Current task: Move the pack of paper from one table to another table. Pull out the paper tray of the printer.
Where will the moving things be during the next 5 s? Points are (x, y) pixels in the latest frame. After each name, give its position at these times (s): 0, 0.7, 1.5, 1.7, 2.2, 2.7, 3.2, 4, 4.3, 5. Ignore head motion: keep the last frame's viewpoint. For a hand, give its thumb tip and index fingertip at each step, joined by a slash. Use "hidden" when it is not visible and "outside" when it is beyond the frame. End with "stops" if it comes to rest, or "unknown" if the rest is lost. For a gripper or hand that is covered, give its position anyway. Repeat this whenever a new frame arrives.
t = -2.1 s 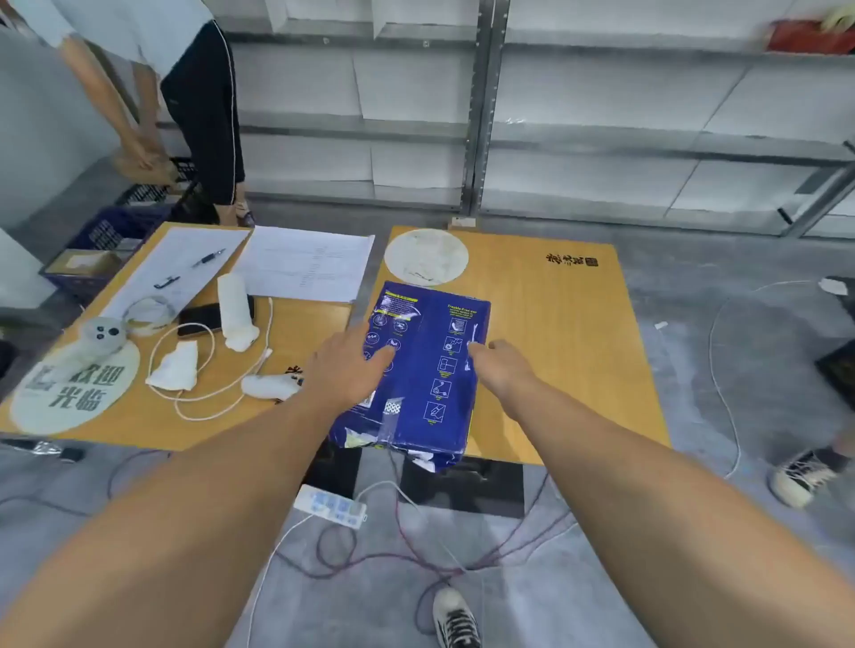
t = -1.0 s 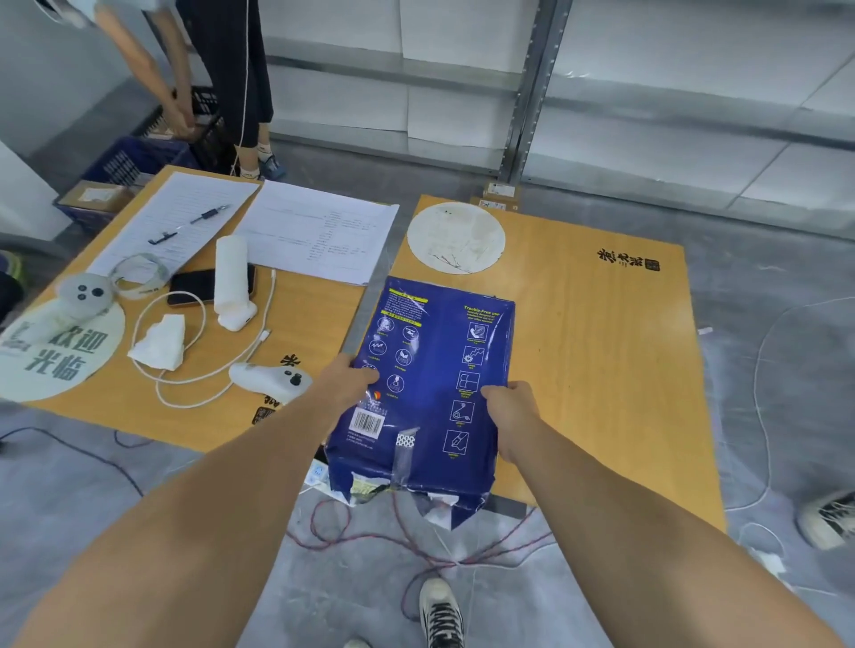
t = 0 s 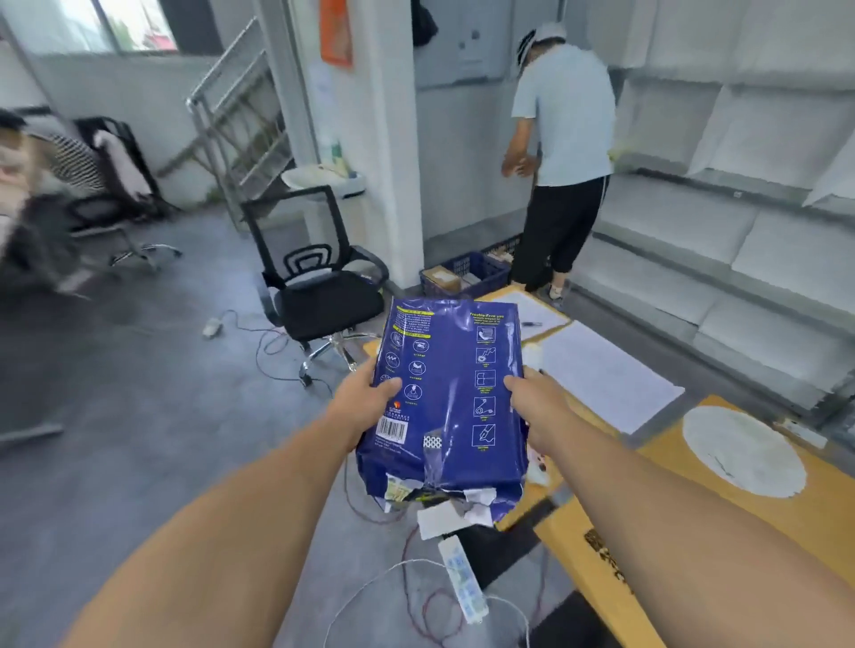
blue pack of printing paper: (446, 404) (89, 419) outside outside outside outside outside outside outside outside
left hand: (400, 381)/(397, 365) outside outside outside outside outside outside outside outside outside
right hand: (509, 378)/(496, 372) (153, 370)/(133, 346) outside outside outside outside outside outside outside outside

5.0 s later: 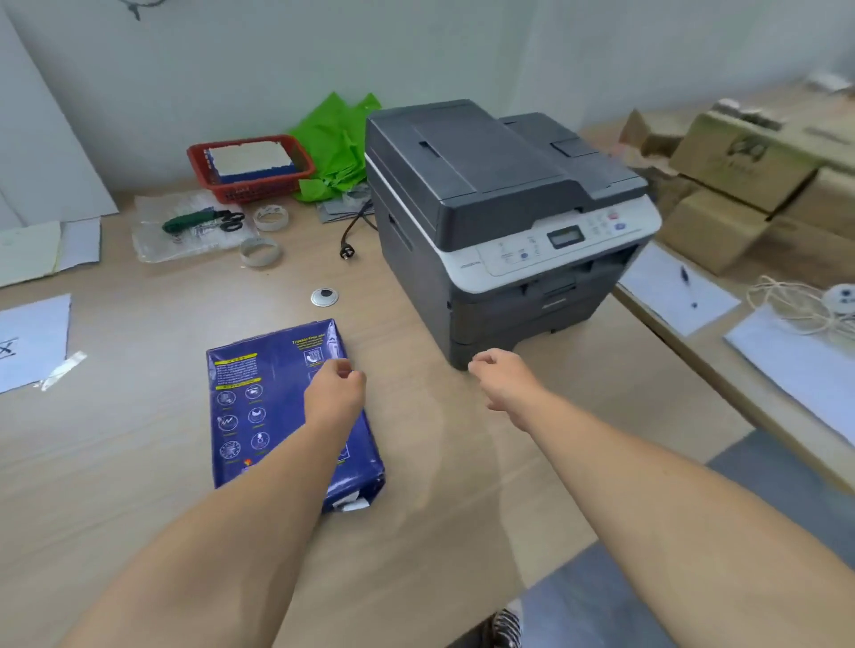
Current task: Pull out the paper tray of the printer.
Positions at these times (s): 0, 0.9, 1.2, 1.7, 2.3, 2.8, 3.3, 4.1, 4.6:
black printer paper tray: (529, 330) (529, 330) (529, 330) (529, 330) (534, 330) (533, 328) (538, 328) (554, 340) (558, 338)
left hand: (355, 372)/(350, 362) (539, 347)/(529, 343) (533, 332)/(529, 335) (532, 332)/(537, 329) (528, 338)/(538, 335) (525, 336)/(533, 334) (519, 334)/(543, 331) (509, 367)/(519, 374) (482, 357)/(451, 363)
right hand: (475, 365)/(470, 364) (585, 315)/(578, 314) (595, 309)/(591, 302) (602, 300)/(599, 283) (603, 311)/(603, 283) (597, 310)/(599, 282) (603, 312)/(603, 284) (629, 304)/(628, 300) (631, 305)/(629, 301)

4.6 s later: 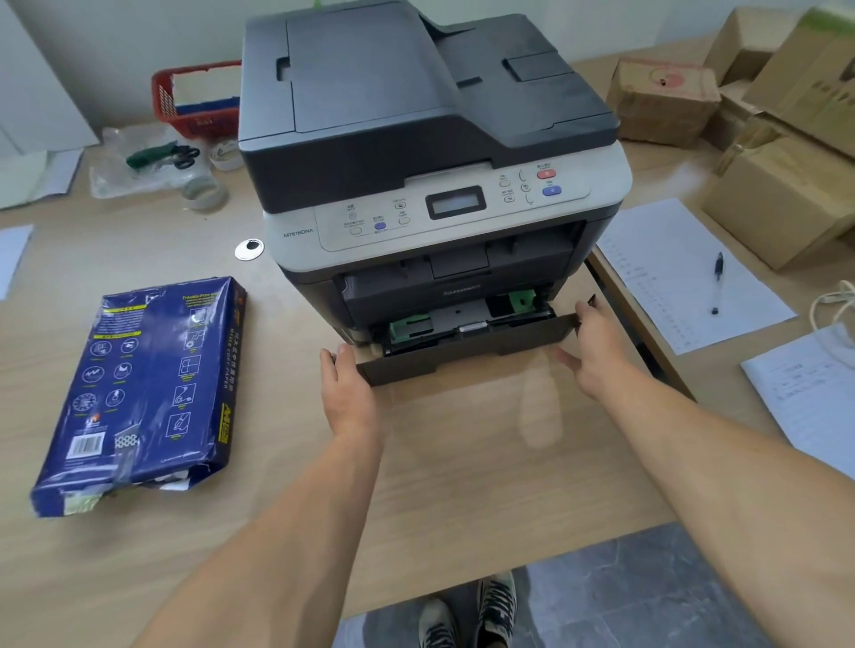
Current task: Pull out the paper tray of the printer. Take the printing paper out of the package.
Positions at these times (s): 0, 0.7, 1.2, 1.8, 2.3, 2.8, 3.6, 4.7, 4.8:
black printer paper tray: (462, 337) (471, 350) (481, 386) (489, 406) (491, 411) (496, 423) (493, 402) stops
left hand: (342, 349)/(326, 347) (343, 384)/(335, 378) (351, 444)/(338, 432) (358, 507)/(342, 490) (362, 524)/(343, 508) (369, 558)/(347, 539) (289, 513)/(237, 463) (91, 456)/(87, 429) (111, 437)/(108, 410)
right hand: (582, 306)/(592, 297) (594, 328)/(611, 320) (617, 387)/(638, 366) (637, 454)/(659, 416) (651, 467)/(668, 433) (671, 489)/(680, 459) (518, 437)/(523, 363) (142, 445)/(158, 424) (158, 433)/(172, 412)

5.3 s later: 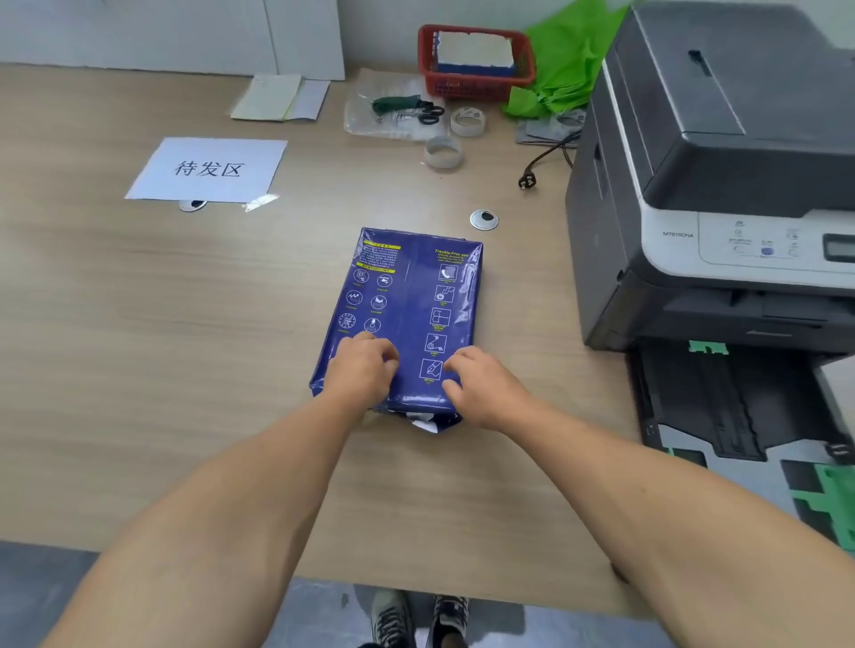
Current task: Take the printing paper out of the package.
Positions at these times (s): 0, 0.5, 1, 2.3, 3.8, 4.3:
white printing paper: hidden hidden hidden (404, 393) (390, 394) (404, 421)
left hand: (392, 357)/(395, 360) (375, 445)/(380, 446) (383, 467)/(388, 444) (363, 410)/(380, 384) (335, 393)/(351, 385) (333, 436)/(350, 426)
right hand: (450, 378)/(448, 366) (424, 398)/(424, 380) (413, 401)/(414, 381) (433, 408)/(422, 388) (454, 427)/(439, 417) (468, 428)/(467, 425)

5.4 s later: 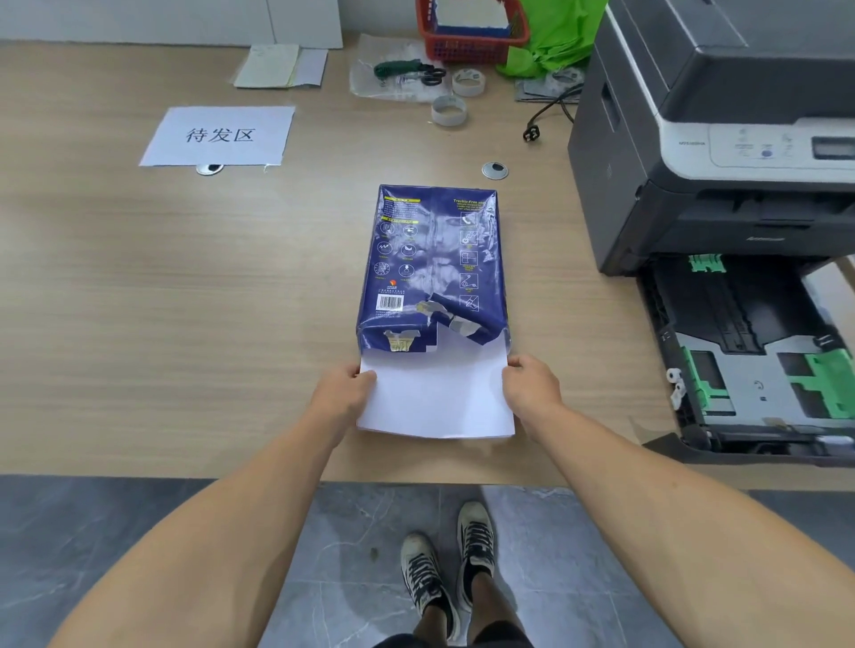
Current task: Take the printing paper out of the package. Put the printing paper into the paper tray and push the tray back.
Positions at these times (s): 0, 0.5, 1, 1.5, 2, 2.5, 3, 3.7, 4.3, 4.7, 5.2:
white printing paper: (436, 387) (438, 405) (463, 452) (515, 479) (653, 406) (795, 377) (812, 368) (780, 337) (775, 339) (784, 339) (797, 340)
left hand: (365, 376)/(380, 374) (364, 403)/(385, 396) (376, 486)/(398, 468) (414, 531)/(439, 498) (548, 419)/(564, 398) (694, 389)/(708, 375) (731, 382)/(729, 369) (716, 350)/(701, 338) (716, 351)/(689, 341) (718, 353)/(696, 338) (719, 359)/(689, 342)
right hand: (515, 376)/(497, 372) (514, 403)/(497, 402) (547, 447)/(524, 439) (610, 485)/(581, 462) (770, 443)/(738, 414) outside/(854, 381) outside (849, 350)/(819, 334) (839, 356)/(812, 340) (854, 358)/(834, 338) outside/(846, 350)

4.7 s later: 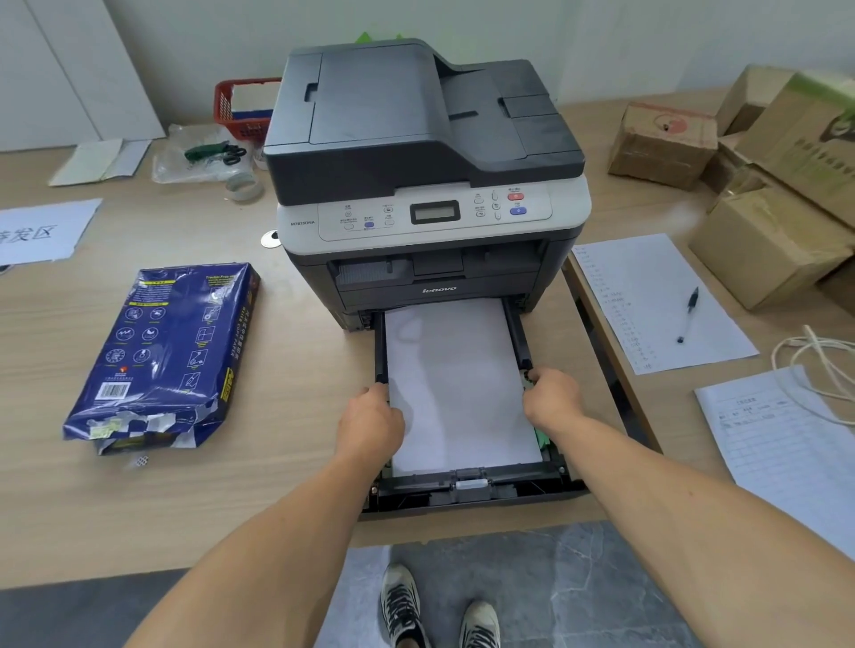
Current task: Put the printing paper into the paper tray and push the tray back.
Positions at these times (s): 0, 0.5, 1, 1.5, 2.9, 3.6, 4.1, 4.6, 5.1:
black printer paper tray: (464, 422) (464, 422) (464, 422) (464, 422) (457, 446) (462, 431) (463, 398) (449, 349) (443, 319)
white printing paper: (456, 385) (458, 386) (457, 385) (455, 384) (452, 404) (459, 392) (460, 361) (447, 323) hidden
left hand: (385, 407)/(385, 392) (377, 415)/(378, 397) (378, 417)/(385, 398) (376, 437)/(378, 428) (326, 502)/(305, 482) (327, 476)/(324, 477) (331, 411)/(322, 425) (336, 337)/(328, 349) (349, 321)/(345, 319)
right hand: (536, 392)/(533, 372) (550, 396)/(537, 384) (545, 396)/(530, 384) (548, 415)/(543, 407) (576, 468)/(580, 469) (616, 461)/(606, 453) (613, 405)/(590, 406) (575, 333)/(562, 338) (557, 298)/(543, 302)

